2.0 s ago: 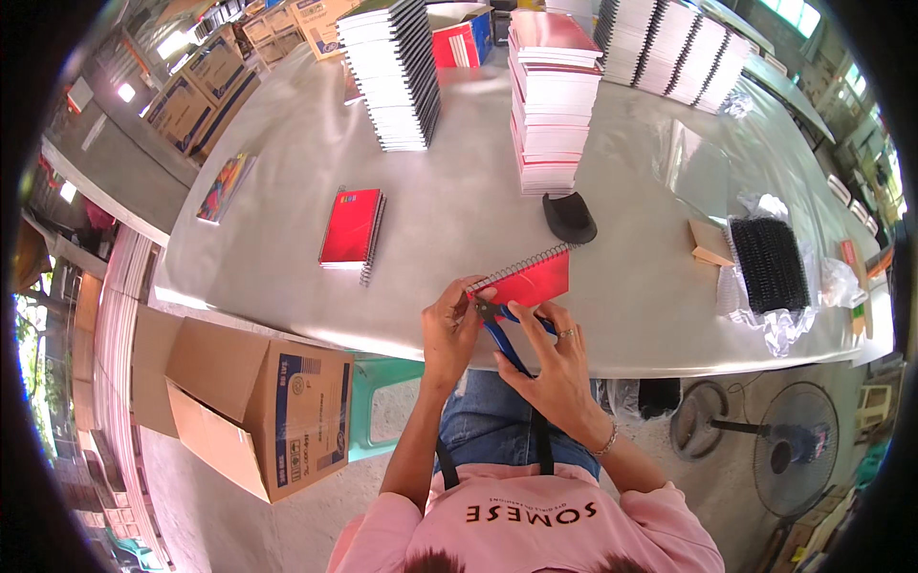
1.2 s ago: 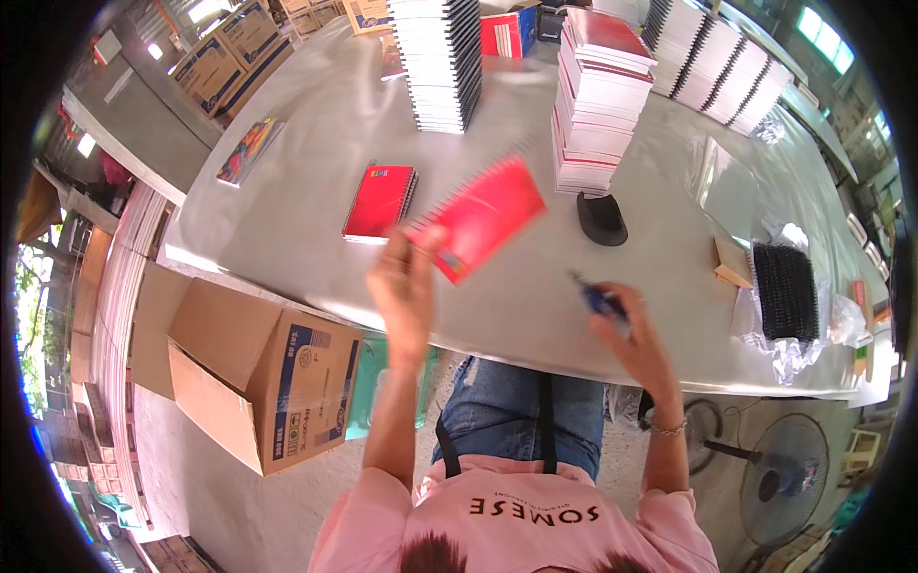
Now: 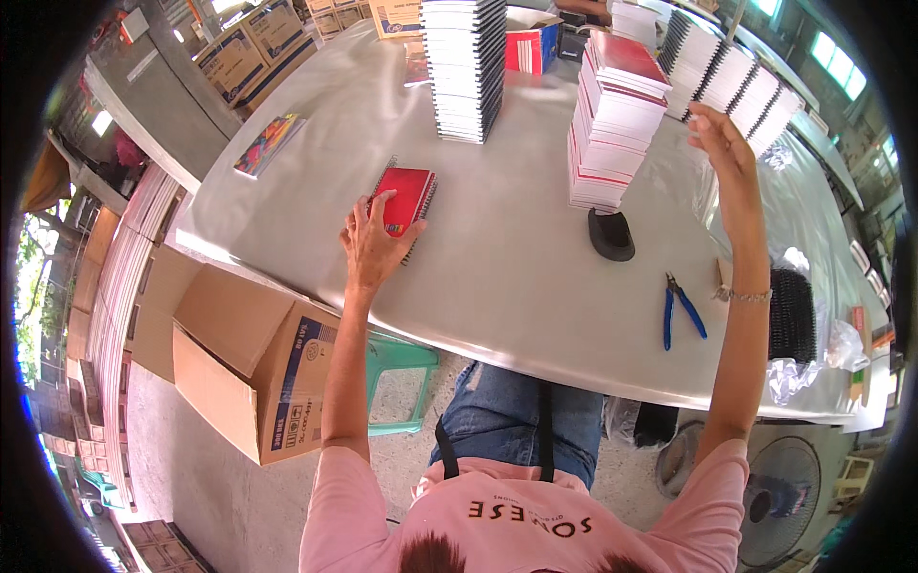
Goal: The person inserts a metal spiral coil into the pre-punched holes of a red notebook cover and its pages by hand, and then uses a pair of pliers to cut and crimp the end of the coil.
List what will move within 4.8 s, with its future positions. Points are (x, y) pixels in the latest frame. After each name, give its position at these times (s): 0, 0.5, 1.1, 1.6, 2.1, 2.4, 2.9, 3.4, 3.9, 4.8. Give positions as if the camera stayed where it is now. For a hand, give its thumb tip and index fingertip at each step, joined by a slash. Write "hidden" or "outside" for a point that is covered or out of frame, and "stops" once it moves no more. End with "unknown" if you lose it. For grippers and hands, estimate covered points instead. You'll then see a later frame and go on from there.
red notebook with punched holes: (628, 60) (628, 60) (621, 56) (626, 58) (621, 57) (623, 57) (651, 45) (578, 280) (546, 292) (540, 300)
left hand: (423, 227)/(390, 192) (424, 227)/(389, 195) (430, 216)/(407, 168) (438, 211)/(408, 163) (433, 204)/(401, 166) (432, 229)/(397, 165) (470, 188)/(434, 127) (553, 266)/(563, 253) (542, 297)/(547, 280) (583, 313)/(557, 291)
right hand: (703, 120)/(690, 111) (656, 66)/(655, 82) (651, 63)/(648, 86) (655, 67)/(649, 84) (655, 65)/(645, 83) (645, 66)/(648, 89) (666, 61)/(666, 60) (605, 287)/(598, 267) (752, 329)/(764, 321) (649, 309)/(653, 282)

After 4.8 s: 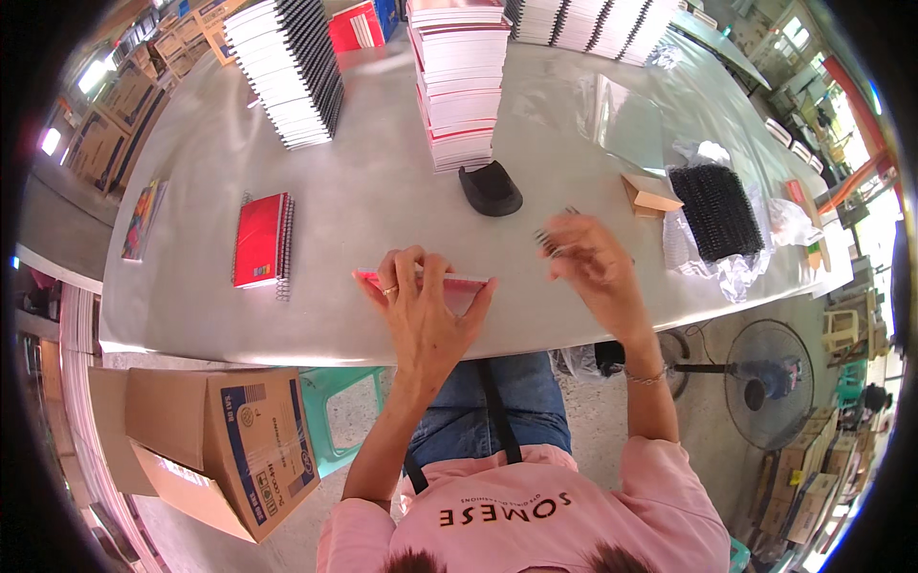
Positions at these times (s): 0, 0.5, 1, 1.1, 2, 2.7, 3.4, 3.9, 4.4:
black curved rubber pad: (491, 189) (491, 189) (491, 189) (491, 189) (491, 189) (491, 189) (491, 189) (515, 265) (494, 237)
black metal spiral coil: (559, 236) (532, 273) (523, 264) (525, 263) (525, 266) (513, 269) (522, 273) (532, 305) (509, 302)
left hand: (484, 284)/(446, 272) (479, 285)/(451, 270) (474, 272)/(449, 251) (470, 270)/(449, 250) (458, 273)/(450, 247) (459, 274)/(430, 234) (448, 279)/(398, 255) (454, 297)/(396, 258) (452, 297)/(389, 246)
right hand: (555, 259)/(550, 229) (515, 284)/(506, 264) (509, 270)/(503, 253) (508, 265)/(502, 251) (479, 268)/(477, 247) (476, 269)/(475, 249) (485, 251)/(487, 220) (550, 277)/(516, 268) (499, 274)/(510, 250)

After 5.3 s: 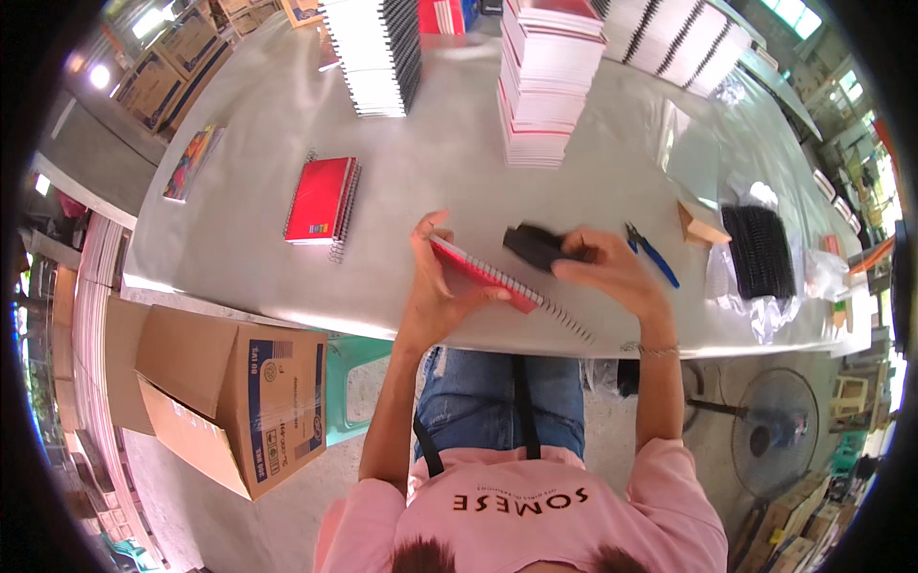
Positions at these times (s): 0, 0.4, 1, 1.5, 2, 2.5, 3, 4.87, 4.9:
red notebook with punched holes: (485, 275) (485, 280) (462, 269) (511, 264) (514, 267) (519, 264) (517, 261) (331, 201) (331, 201)
blue-handled pliers: (645, 249) (645, 249) (645, 249) (643, 251) (556, 299) (492, 317) (508, 345) (650, 262) (650, 262)
black curved rubber pad: (542, 248) (535, 257) (516, 280) (568, 234) stops
black metal spiral coil: (526, 291) (515, 288) (552, 316) (525, 249) (522, 246) (522, 248) (521, 248) (352, 202) (352, 201)
left hand: (506, 298)/(442, 212) (507, 300)/(445, 212) (511, 304)/(452, 213) (485, 260)/(466, 236) (483, 263)/(475, 252) (478, 273)/(483, 256) (466, 285)/(484, 258) (349, 159)/(351, 142) (350, 158)/(353, 141)
right hand: (549, 282)/(563, 262) (549, 287)/(558, 273) (546, 317)/(545, 294) (634, 270)/(657, 241) (545, 327)/(567, 276) (485, 341)/(498, 287) (505, 337)/(492, 308) (649, 55)/(636, 44) (651, 41)/(637, 33)

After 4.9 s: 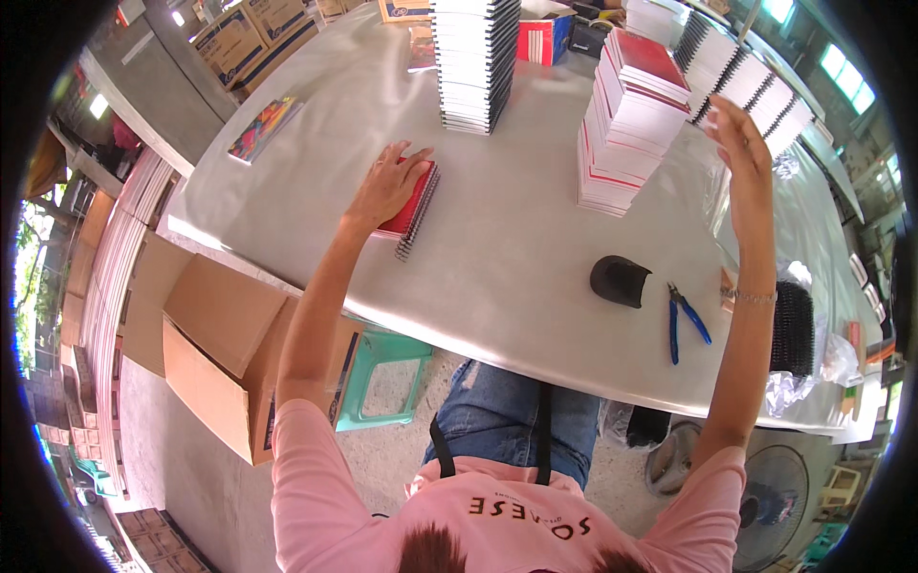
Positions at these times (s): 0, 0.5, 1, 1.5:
red notebook with punched holes: (650, 60) (647, 56) (658, 233) (546, 287)
left hand: (425, 166)/(429, 150) (443, 156)/(443, 125) (599, 202)/(619, 181) (529, 282)/(538, 272)
right hand: (724, 115)/(712, 104) (663, 68)/(660, 82) (667, 248)/(660, 213) (750, 342)/(760, 341)

